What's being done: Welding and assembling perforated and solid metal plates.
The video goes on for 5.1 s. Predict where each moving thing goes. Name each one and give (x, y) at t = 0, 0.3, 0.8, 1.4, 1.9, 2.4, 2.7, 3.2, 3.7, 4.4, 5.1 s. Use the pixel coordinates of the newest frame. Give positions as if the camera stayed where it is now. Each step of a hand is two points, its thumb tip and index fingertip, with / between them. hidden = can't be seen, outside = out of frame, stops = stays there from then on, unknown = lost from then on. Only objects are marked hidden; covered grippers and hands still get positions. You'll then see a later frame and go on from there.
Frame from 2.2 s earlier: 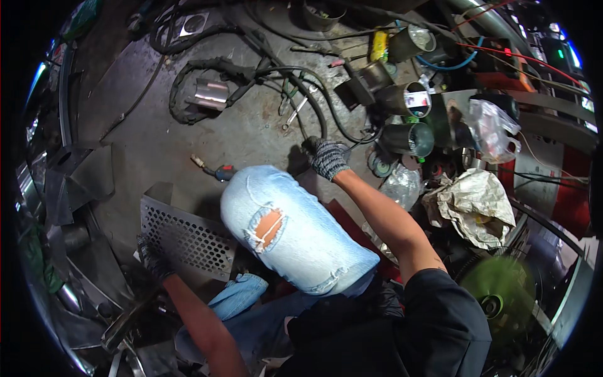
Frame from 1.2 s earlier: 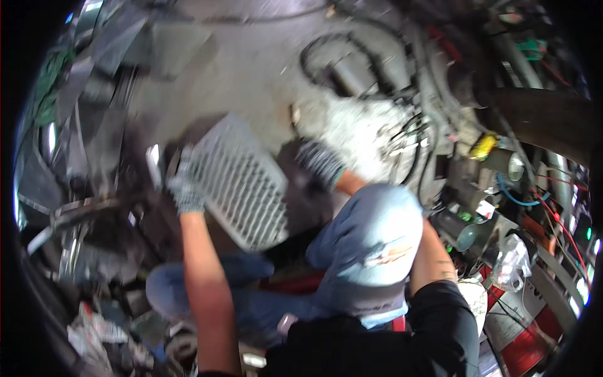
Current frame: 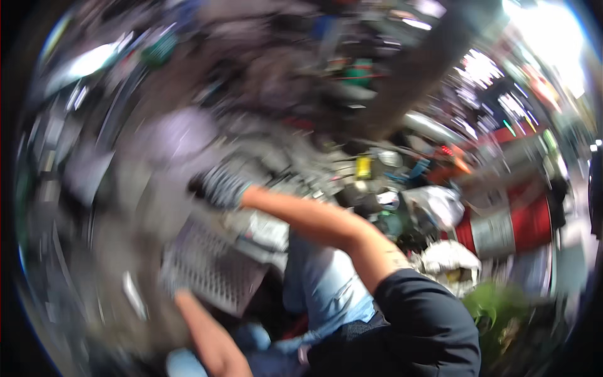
perforated metal plate with solid end flaps: (215, 269) (216, 265) (218, 263) (223, 263) (214, 270) (210, 275) (221, 255) (213, 275) (208, 265) (218, 270) (212, 273)
left hand: (171, 255)/(172, 246) (164, 244)/(164, 243) (166, 242)/(166, 239) (170, 242)/(167, 239) (164, 251)/(161, 248) (164, 250)/(154, 254) (179, 225)/(166, 233) (168, 248)/(156, 254) (173, 233)/(159, 242) (176, 241)/(165, 249) (172, 247)/(160, 256)
right hand: (202, 196)/(192, 193) (179, 226)/(179, 216) (175, 234)/(174, 228) (181, 233)/(182, 223) (187, 219)/(197, 224) (186, 210)/(197, 223) (281, 197)/(281, 193) (266, 219)/(268, 213) (236, 218)/(235, 217) (212, 251)/(204, 250) unknown

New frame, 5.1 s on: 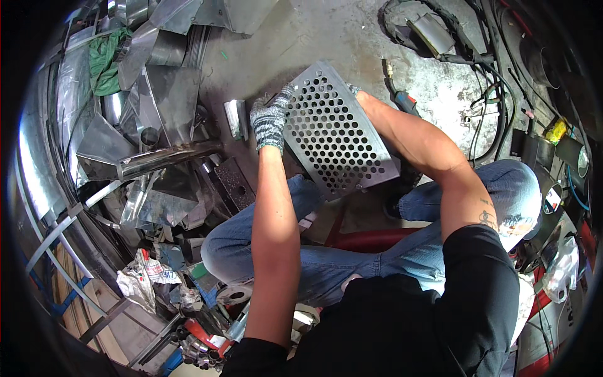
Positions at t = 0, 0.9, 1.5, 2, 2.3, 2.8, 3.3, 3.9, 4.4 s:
left hand: (292, 89)/(275, 93) (293, 84)/(278, 90) (290, 85)/(259, 89) (292, 84)/(286, 83) (289, 86)/(284, 82) (294, 86)/(288, 86) (290, 84)/(285, 80) (296, 83)/(291, 83) (297, 84)/(293, 82)

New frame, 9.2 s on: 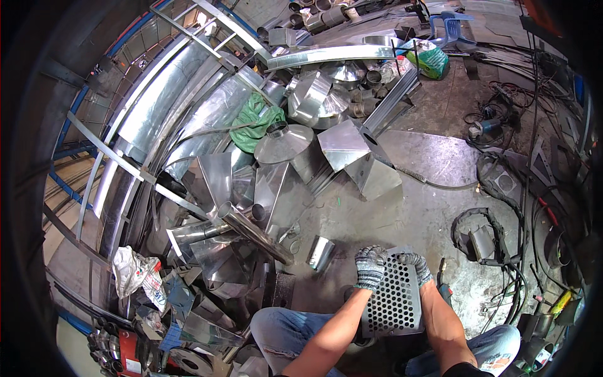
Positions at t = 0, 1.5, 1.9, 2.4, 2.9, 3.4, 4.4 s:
perforated metal plate with solid end flaps: (392, 296) (388, 291) (387, 290) (394, 294) (395, 296) (390, 261) (387, 261)
left hand: (384, 253)/(384, 251) (366, 254)/(371, 257) (373, 244)/(381, 245) (363, 247)/(371, 249) (369, 250)/(373, 254) (354, 233)/(362, 233) (347, 240)/(360, 255)
right hand: (403, 260)/(393, 255) (409, 260)/(404, 256) (406, 258)/(402, 249) (402, 261)/(396, 254) (406, 255)/(399, 252) (408, 219)/(411, 214) (369, 298)/(380, 281)

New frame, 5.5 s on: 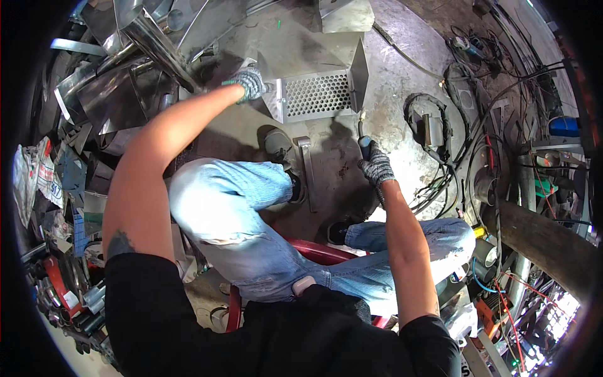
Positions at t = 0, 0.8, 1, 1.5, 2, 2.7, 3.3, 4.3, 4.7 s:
perforated metal plate with solid end flaps: (317, 95) (291, 117) (292, 119) (290, 117) (290, 118) (284, 119) (294, 113) (291, 114) (287, 119)
welding torch with red trigger: (367, 148) (295, 148) (290, 148) (284, 145) (281, 146) (279, 148) (287, 144) stops
left hand: (268, 86)/(257, 74) (245, 121)/(237, 123) (250, 117)/(243, 121) (249, 118)/(244, 123) (251, 119)/(243, 124) (244, 121)/(234, 124) (253, 113)/(244, 119) (251, 114)/(242, 122) (245, 124)/(238, 128)
right hand: (360, 163)/(373, 142) (294, 155)/(300, 146) (285, 153)/(278, 140) (273, 147)/(286, 144) (277, 149)/(271, 140) (278, 153)/(278, 146) (284, 146)/(281, 138) (286, 146)/(278, 135) (284, 152)/(289, 143)

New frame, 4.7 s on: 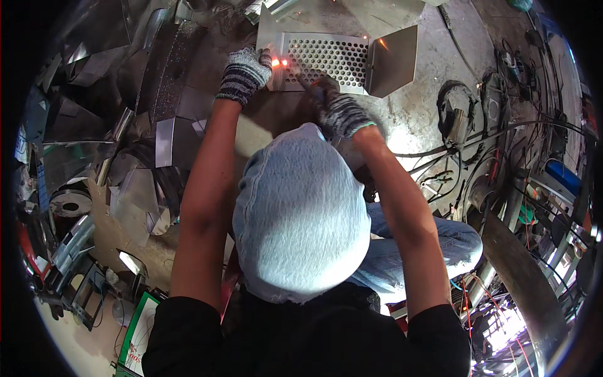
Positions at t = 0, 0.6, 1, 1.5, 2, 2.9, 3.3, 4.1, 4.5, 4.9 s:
perforated metal plate with solid end flaps: (326, 62) (334, 62) (338, 66) (356, 69) (350, 63) (353, 61) (350, 62) hidden hidden hidden
welding torch with red trigger: (318, 93) (373, 112) (378, 119) (379, 111) (381, 94) stops
left hand: (271, 54)/(257, 56) (272, 50)/(257, 52) (285, 53)/(268, 40) (409, 69)/(415, 52) (418, 53)/(415, 34) stops
right hand: (313, 101)/(319, 90) (375, 129)/(381, 119) (370, 126)/(375, 117) (369, 116)/(379, 114) (373, 96)/(381, 103) (369, 92)/(381, 95) (369, 101)/(379, 104) (370, 100)/(382, 99) (371, 95)/(381, 100) (369, 94)/(381, 99)

